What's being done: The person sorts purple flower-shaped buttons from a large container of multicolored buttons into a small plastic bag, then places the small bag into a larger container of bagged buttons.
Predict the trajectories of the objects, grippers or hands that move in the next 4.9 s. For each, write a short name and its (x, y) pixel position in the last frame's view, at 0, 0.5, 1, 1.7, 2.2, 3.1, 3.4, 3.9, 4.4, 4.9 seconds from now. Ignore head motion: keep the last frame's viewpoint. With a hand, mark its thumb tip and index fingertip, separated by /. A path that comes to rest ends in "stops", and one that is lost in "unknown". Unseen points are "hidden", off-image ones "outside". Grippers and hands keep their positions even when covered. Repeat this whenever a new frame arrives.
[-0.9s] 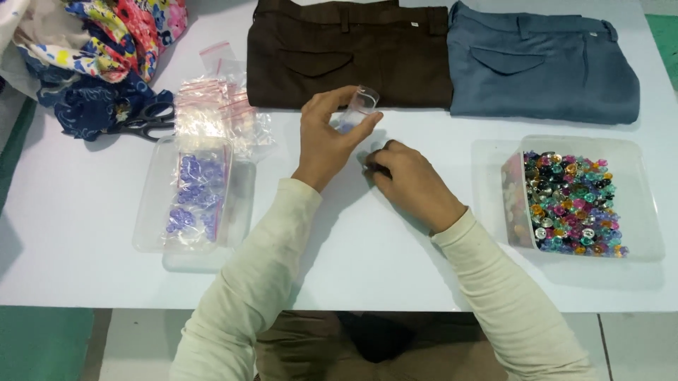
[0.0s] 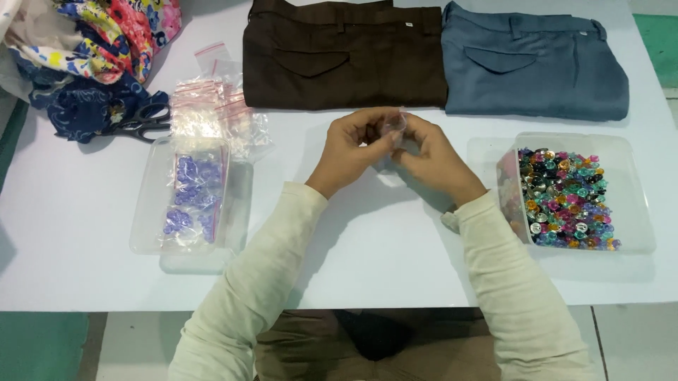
small plastic bag of purple buttons: (392, 138) (390, 145) (373, 140) (371, 133) (369, 135) (367, 158) (367, 162) (364, 166) (365, 174) (362, 179)
left hand: (402, 137)/(400, 112) (385, 129)/(380, 133) (355, 135)/(350, 134) (351, 135)/(345, 132) (351, 135)/(346, 132) (368, 147)/(370, 142) (374, 150)/(374, 147) (370, 149)/(374, 147) (365, 150)/(364, 152) (358, 156)/(360, 154)
right hand: (391, 156)/(377, 126) (387, 149)/(379, 135) (384, 148)/(381, 138) (393, 135)/(386, 130) (381, 138)/(377, 127) (379, 148)/(377, 137) (379, 150)/(380, 141) (381, 147)/(380, 148) (382, 152)/(381, 154) (378, 155)/(378, 157)

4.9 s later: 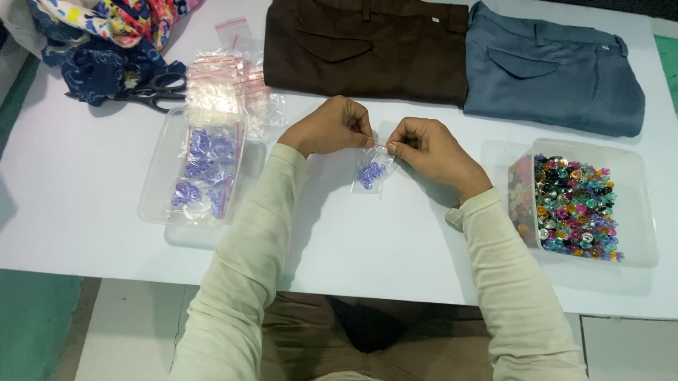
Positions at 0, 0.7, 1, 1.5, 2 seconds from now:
small plastic bag of purple buttons: (372, 170) (373, 167) (369, 165) (373, 155) (380, 131)
left hand: (371, 147)/(373, 145) (381, 150)/(381, 135) (378, 146)/(379, 140) (374, 131)/(380, 113) (366, 114)/(372, 104)
right hand: (390, 148)/(390, 150) (391, 149)/(390, 151) (388, 144)/(386, 137) (382, 144)/(380, 129) (387, 141)/(384, 126)

